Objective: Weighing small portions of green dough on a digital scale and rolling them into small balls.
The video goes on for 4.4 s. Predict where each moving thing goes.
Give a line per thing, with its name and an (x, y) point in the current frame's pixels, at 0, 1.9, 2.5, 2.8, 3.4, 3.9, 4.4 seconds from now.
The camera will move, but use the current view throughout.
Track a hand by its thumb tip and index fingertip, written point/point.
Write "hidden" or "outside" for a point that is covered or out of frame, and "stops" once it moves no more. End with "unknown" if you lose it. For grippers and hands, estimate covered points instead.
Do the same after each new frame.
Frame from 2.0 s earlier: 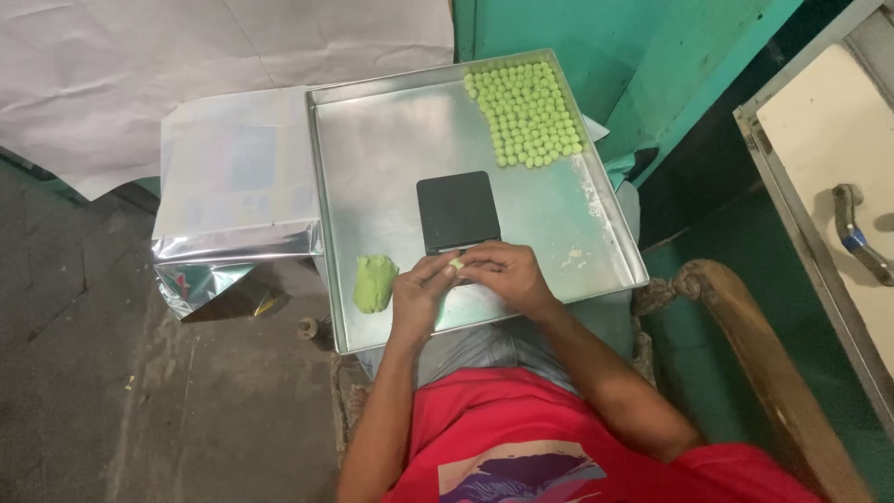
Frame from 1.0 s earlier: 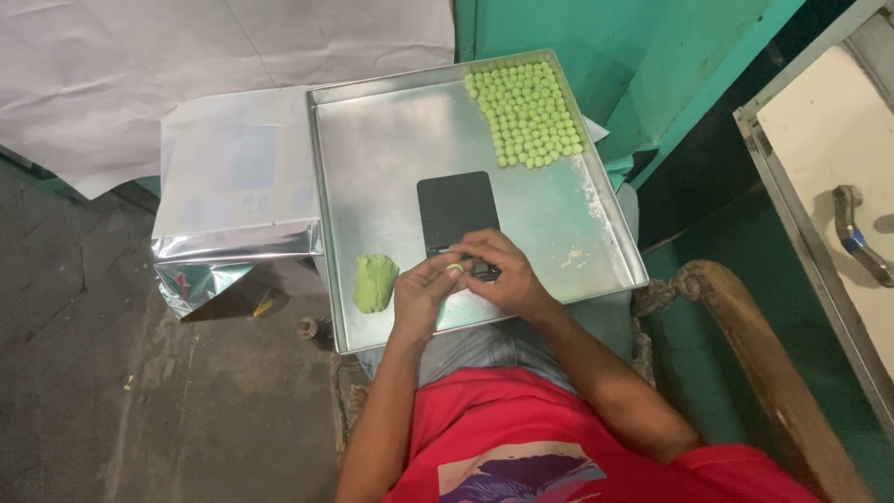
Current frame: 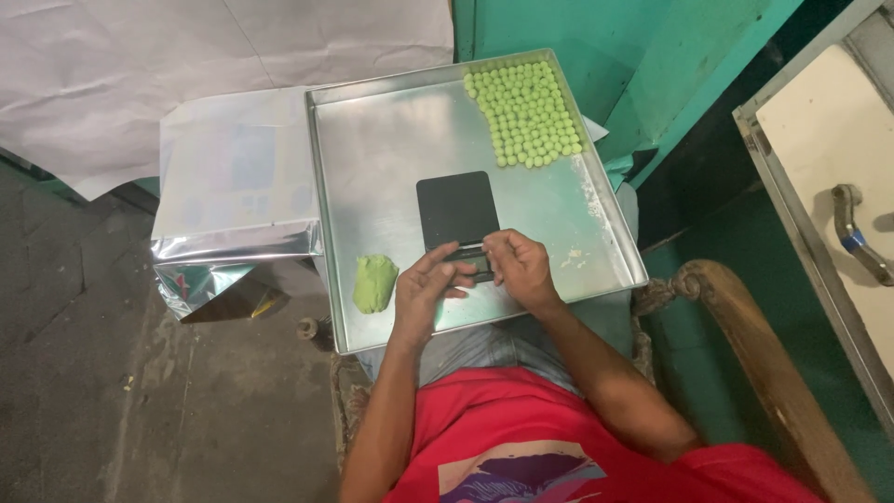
small green dough piece: hidden hidden (437, 298) (509, 208) (518, 169) hidden hidden
left hand: (451, 266)/(456, 244) (412, 253)/(445, 236) (453, 302)/(420, 244) (404, 282)/(379, 251) (389, 282)/(349, 252) (393, 290)/(368, 263) (392, 289)/(380, 264)
right hand: (492, 241)/(483, 248) (434, 299)/(433, 235) (440, 318)/(436, 291) (505, 218)/(509, 204) (520, 177)/(522, 164) (401, 281)/(396, 256) (392, 281)/(390, 272)

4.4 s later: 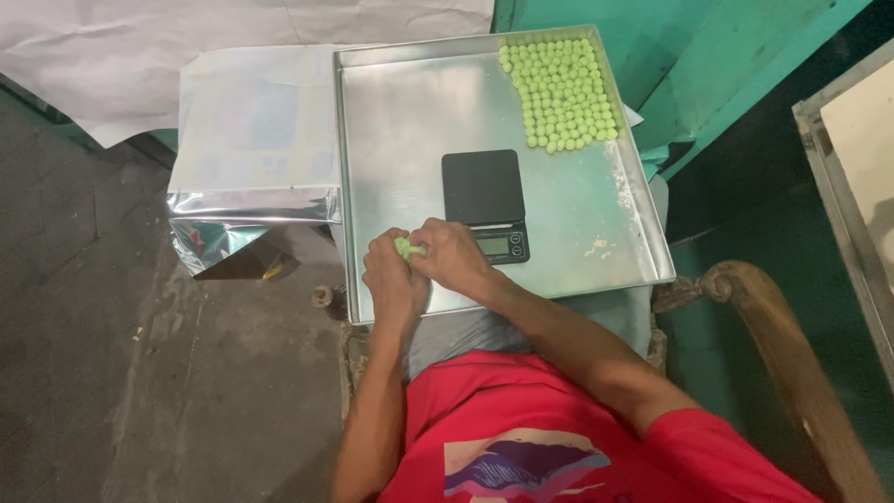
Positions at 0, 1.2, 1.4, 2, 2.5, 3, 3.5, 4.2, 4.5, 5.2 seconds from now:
large green dough lump: (405, 249) (382, 243) stops
small green dough piece: (418, 250) (481, 199) (488, 205) (498, 242) (495, 259) (491, 256) (496, 269) (488, 255) (485, 262) (486, 255)
left hand: (414, 262)/(403, 236) (457, 211)/(451, 192) (480, 209)/(477, 199) (493, 250)/(495, 236) (490, 258)/(494, 255) (493, 269)/(486, 250) (494, 273)/(493, 262) (486, 263)/(483, 253) (478, 261)/(484, 259) (484, 262)/(478, 247)
right hand: (413, 254)/(410, 245) (519, 192)/(513, 185) (509, 217)/(509, 205) (498, 251)/(501, 236) (496, 266)/(496, 247) (497, 260)/(496, 250) (500, 266)/(498, 267) (494, 266)/(492, 253) stops

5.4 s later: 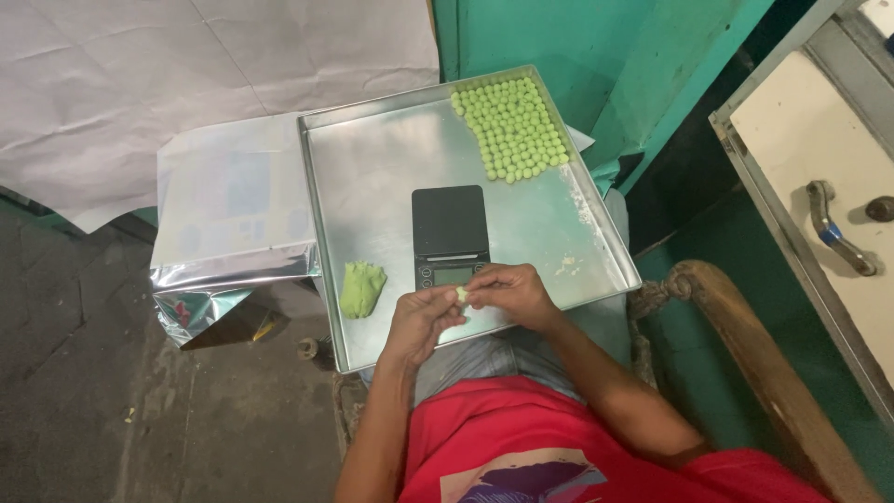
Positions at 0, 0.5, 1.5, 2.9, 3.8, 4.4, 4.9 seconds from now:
left hand: (456, 296)/(458, 289) (458, 289)/(462, 281) (457, 289)/(461, 280) (458, 295)/(464, 304) (468, 312)/(498, 294) (410, 288)/(445, 247) (410, 286)/(438, 280)
right hand: (468, 298)/(465, 288) (462, 296)/(459, 282) (464, 294)/(460, 281) (468, 308)/(461, 291) (492, 312)/(462, 254) (450, 304)/(452, 236) (437, 313)/(425, 243)

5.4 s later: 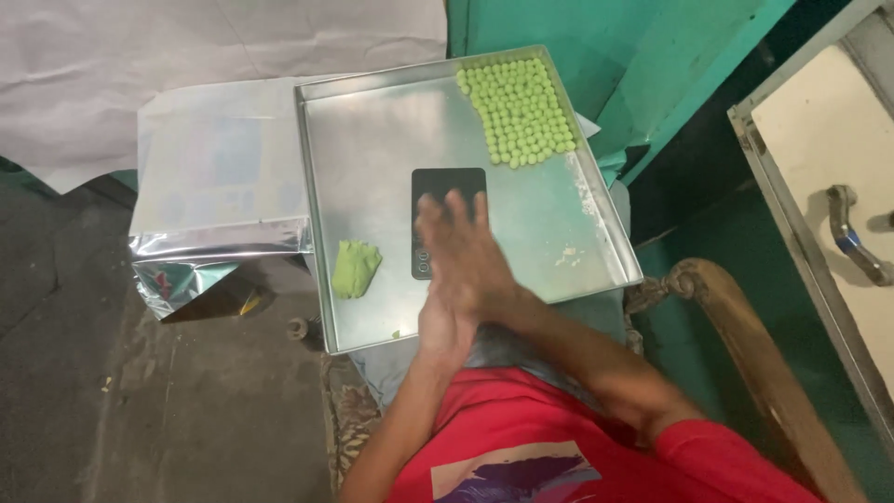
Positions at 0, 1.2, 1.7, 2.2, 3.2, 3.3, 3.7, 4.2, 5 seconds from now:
large green dough lump: (355, 268) (355, 268) (355, 257) (363, 263) (368, 253) (367, 251) (367, 250) (362, 265) (362, 265)
small green dough piece: hidden hidden hidden hidden (373, 237) (376, 227) (436, 203) (440, 206) (458, 244)
left hand: (434, 271)/(457, 270) (373, 275)/(381, 263) (375, 267)/(328, 240) (376, 270)/(350, 243) (372, 269)/(356, 247) (371, 268)/(355, 248) (369, 259)/(351, 242) (441, 209)/(430, 200) (454, 236)/(461, 243)
right hand: (441, 318)/(419, 227) (506, 171)/(503, 160) (504, 176)/(503, 160) (377, 261)/(370, 237) (370, 246)/(372, 236) (372, 238)/(375, 225) (442, 197)/(437, 190) (476, 215)/(477, 205) (462, 248)/(461, 233)

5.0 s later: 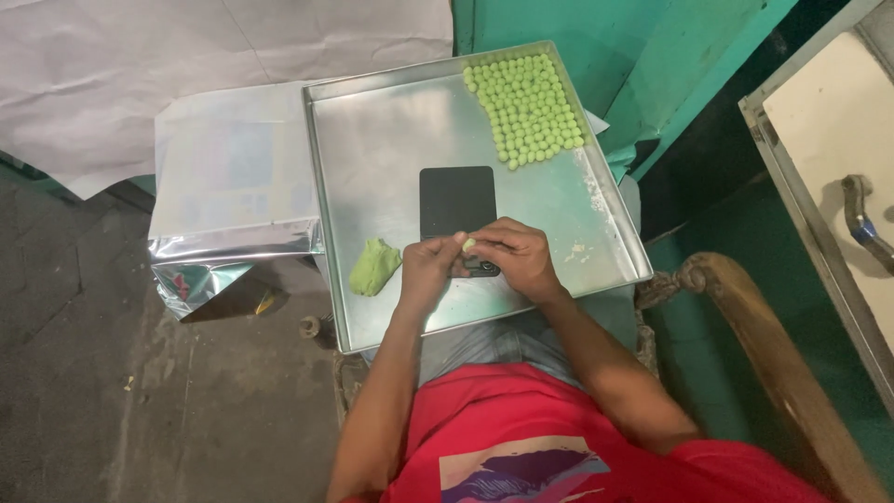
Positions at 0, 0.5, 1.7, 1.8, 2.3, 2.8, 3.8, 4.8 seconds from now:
small green dough piece: (468, 245) (484, 254) hidden hidden hidden hidden hidden (497, 252)
left hand: (464, 237)/(471, 244) (475, 256)/(476, 247) (468, 240)/(481, 236) (467, 242)/(479, 233) (470, 279)/(472, 239) (426, 279)/(466, 234) (414, 278)/(444, 260) (433, 317)/(424, 273)
right hand: (472, 249)/(470, 234) (489, 246)/(483, 251) (473, 251)/(472, 243) (464, 261)/(465, 248) (436, 280)/(454, 234) (469, 358)/(460, 265) (426, 296)/(435, 243) (496, 262)/(495, 248)

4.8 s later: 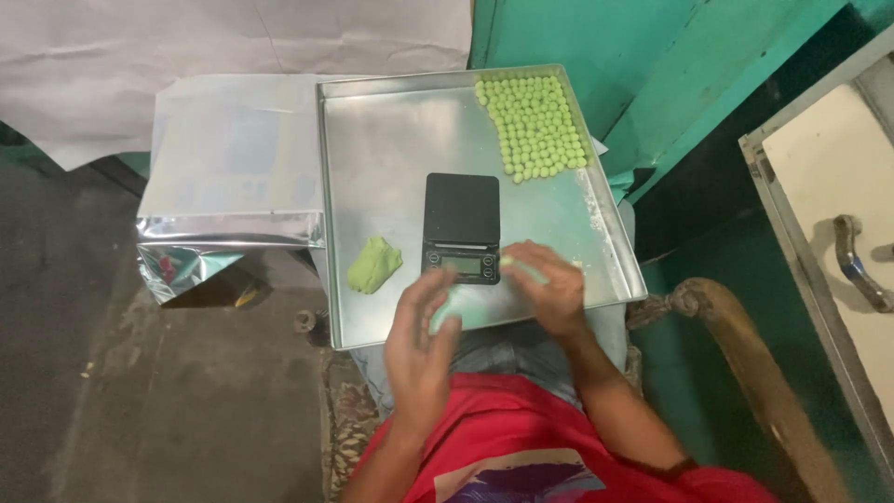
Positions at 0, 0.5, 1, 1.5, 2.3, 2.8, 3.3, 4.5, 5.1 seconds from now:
large green dough lump: (373, 264) (373, 264) (382, 264) (392, 263) (389, 266) (385, 265) (378, 269) (367, 248) (367, 248)
small green dough piece: (506, 260) (535, 237) (518, 178) hidden hidden hidden hidden hidden hidden
small green dough piece: hidden hidden hidden hidden hidden (414, 254) (499, 192) (469, 241) (475, 264)
left hand: (454, 316)/(444, 273) outside/(364, 487) (419, 263)/(379, 218) (411, 272)/(379, 229) (407, 275)/(394, 245) (409, 267)/(393, 244) (402, 280)/(387, 255) (471, 248)/(467, 239) (470, 266)/(472, 249)
right hand: (504, 270)/(504, 257) (533, 242)/(542, 227) (519, 188)/(525, 177) (507, 180)/(510, 175) (408, 269)/(407, 251) (413, 256)/(412, 247) (503, 199)/(498, 191) (475, 250)/(476, 236) (484, 259)/(477, 255)

